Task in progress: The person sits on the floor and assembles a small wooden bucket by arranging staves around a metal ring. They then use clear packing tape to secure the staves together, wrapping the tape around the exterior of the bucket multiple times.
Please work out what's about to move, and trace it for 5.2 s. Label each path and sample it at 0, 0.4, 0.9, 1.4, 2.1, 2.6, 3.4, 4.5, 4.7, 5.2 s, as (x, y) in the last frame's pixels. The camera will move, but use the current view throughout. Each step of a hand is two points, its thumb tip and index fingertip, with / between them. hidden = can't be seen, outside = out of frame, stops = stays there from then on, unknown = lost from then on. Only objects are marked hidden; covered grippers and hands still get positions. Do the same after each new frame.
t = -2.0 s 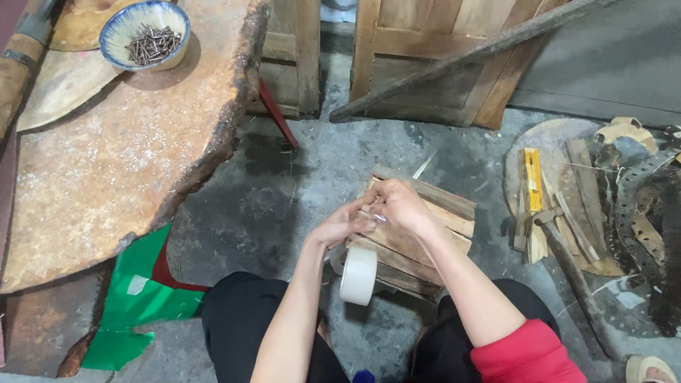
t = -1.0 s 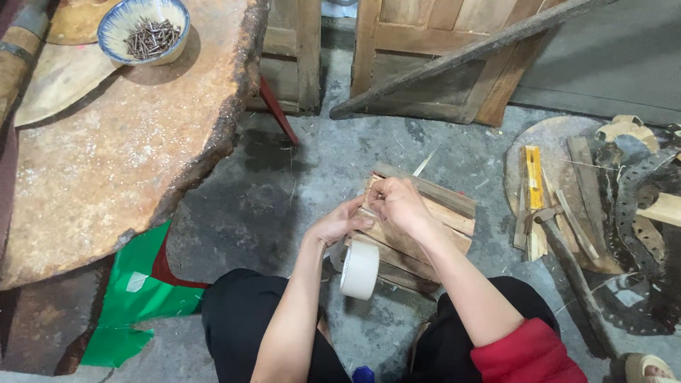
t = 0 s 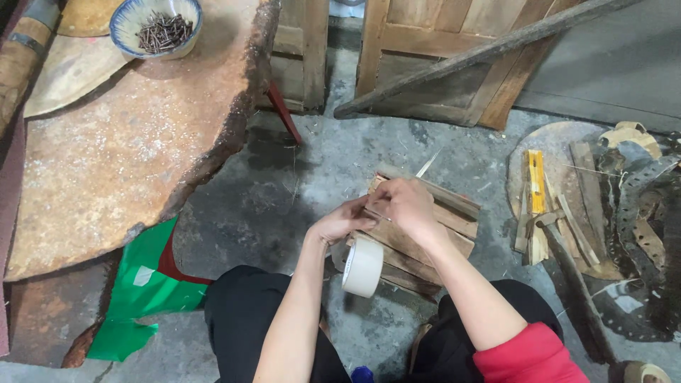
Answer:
roll of clear packing tape: (363, 267) (363, 267) (363, 267) (363, 267) (363, 267) (363, 267) (365, 278) (356, 201) (357, 202) (358, 214)
left hand: (376, 226)/(381, 201) (374, 222)/(380, 195) (370, 222)/(381, 195) (371, 224)/(383, 196) (380, 226)/(385, 202) (377, 221)/(382, 202) (358, 267)/(352, 283) (342, 169)/(340, 185) (344, 171)/(342, 185) (351, 178)/(350, 190)
right hand: (373, 204)/(371, 203) (376, 202)/(373, 203) (375, 207)/(375, 205) (383, 187)/(390, 172) (378, 190)/(388, 157) (370, 208)/(385, 168) (375, 196)/(385, 165) (393, 204)/(384, 173) (383, 217)/(378, 175) (381, 196)/(376, 191)

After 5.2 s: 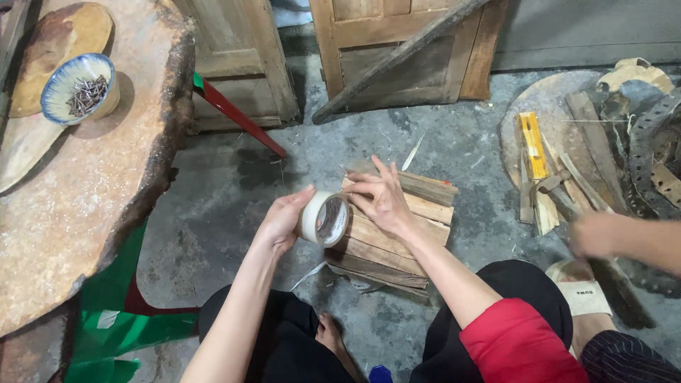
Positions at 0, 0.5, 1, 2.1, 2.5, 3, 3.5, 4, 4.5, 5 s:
roll of clear packing tape: (325, 219) (324, 248) (323, 249) (317, 289) (311, 283) stops
left hand: (316, 185)/(320, 196) (320, 218)/(314, 239) (324, 267)/(324, 250) (318, 253)/(323, 238) (317, 248)/(328, 250) (320, 249)/(327, 253) (321, 247)/(326, 249) (320, 249)/(325, 249) (319, 250)/(322, 253) (318, 249)/(321, 253)
right hand: (349, 196)/(343, 193) (346, 201)/(341, 194) (350, 199)/(342, 190) (351, 198)/(346, 187) (352, 199)/(353, 194) (347, 202)/(346, 194) (350, 205)/(347, 197) (347, 212)/(347, 199) stops

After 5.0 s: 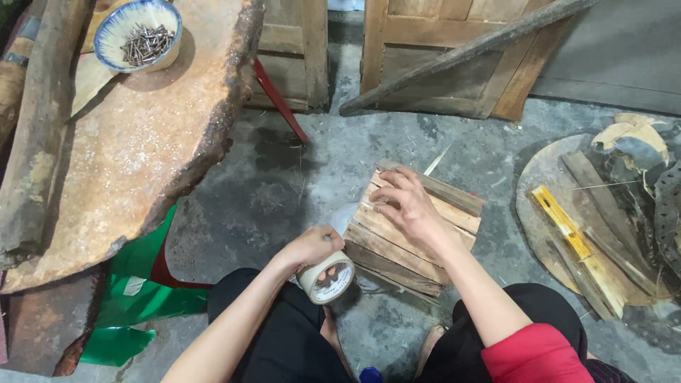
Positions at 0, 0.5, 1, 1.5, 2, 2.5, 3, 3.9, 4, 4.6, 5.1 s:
left hand: (342, 245)/(343, 250) (342, 248)/(344, 249) (342, 248)/(346, 249) (343, 249)/(346, 249) (346, 249)/(347, 249) (349, 241)/(350, 206) (341, 239)/(354, 210) (339, 247)/(359, 215) (342, 246)/(363, 214) (349, 243)/(367, 207) (351, 242)/(369, 205)

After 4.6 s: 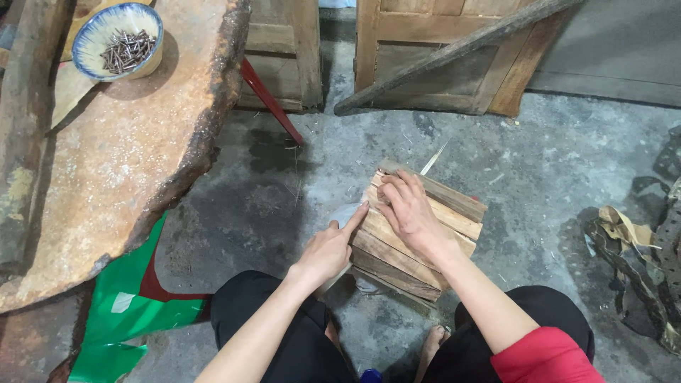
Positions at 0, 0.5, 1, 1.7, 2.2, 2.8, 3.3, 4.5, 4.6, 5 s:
left hand: (346, 247)/(363, 209) (347, 246)/(365, 207) (348, 245)/(369, 206) (349, 250)/(370, 209) (352, 256)/(369, 210) (349, 249)/(347, 236) (351, 245)/(350, 232) (357, 245)/(359, 236) stops
right hand: (378, 207)/(381, 196) (377, 209)/(381, 195) (382, 212)/(384, 189) (382, 223)/(379, 182) (374, 215)/(377, 178) (380, 203)/(377, 178) (375, 205)/(386, 176) (358, 214)/(363, 179) (360, 213)/(362, 179) (356, 219)/(359, 185)

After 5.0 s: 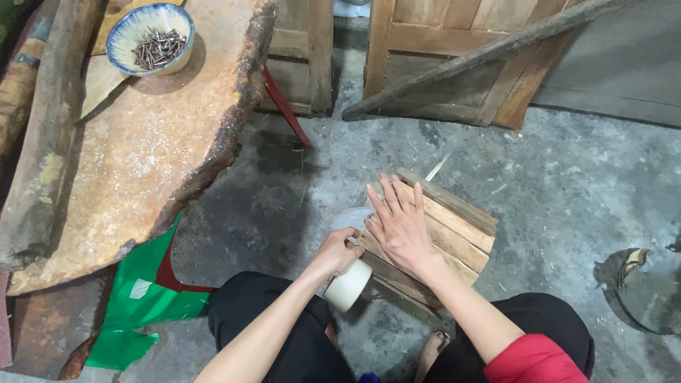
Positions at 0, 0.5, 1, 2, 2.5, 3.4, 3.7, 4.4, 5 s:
roll of clear packing tape: (348, 284) (347, 284) (347, 283) (342, 271) (342, 274) (347, 271) (359, 287) (368, 247) (349, 275)
wooden stave bucket: (426, 244) (427, 241) (430, 243) (417, 235) (417, 237) (419, 267) (447, 224) (431, 226) (424, 249)
red and black pliers: hidden hidden hidden (508, 369) (480, 368) (344, 207) (155, 166) (136, 179) (136, 179)
left hand: (363, 251)/(365, 241) (362, 249)/(364, 238) (364, 247)/(365, 237) (358, 239)/(355, 227) (358, 241)/(355, 227) (353, 237)/(353, 225) (346, 230)/(345, 218) (371, 228)/(368, 214) (365, 241)/(365, 229)
right hand: (363, 221)/(368, 189) (370, 237)/(378, 200) (361, 237)/(367, 200) outside/(504, 360) (475, 370)/(491, 378) (364, 206)/(355, 182) (160, 162)/(156, 161) (137, 251)/(119, 191) (402, 224)/(408, 199)

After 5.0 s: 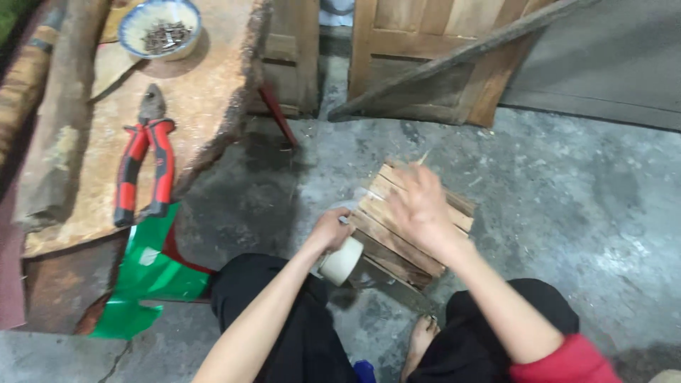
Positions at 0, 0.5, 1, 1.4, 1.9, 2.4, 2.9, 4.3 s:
roll of clear packing tape: (340, 261) (337, 259) (344, 252) (346, 253) (352, 254) (354, 247) stops
wooden stave bucket: (411, 232) (414, 218) (413, 214) stops
left hand: (355, 227)/(355, 216) (351, 225)/(353, 215) (358, 246)/(337, 237) (357, 253)/(343, 261) (365, 248)/(346, 253) (363, 256)/(353, 255) (364, 253)/(354, 250) (363, 249)/(334, 221)
right hand: (390, 199)/(395, 175) (354, 213)/(363, 181) (353, 207)/(361, 178) (356, 206)/(360, 179) (356, 205)/(357, 178) (365, 192)/(367, 167) (363, 194)/(373, 164) (365, 194)/(375, 165)

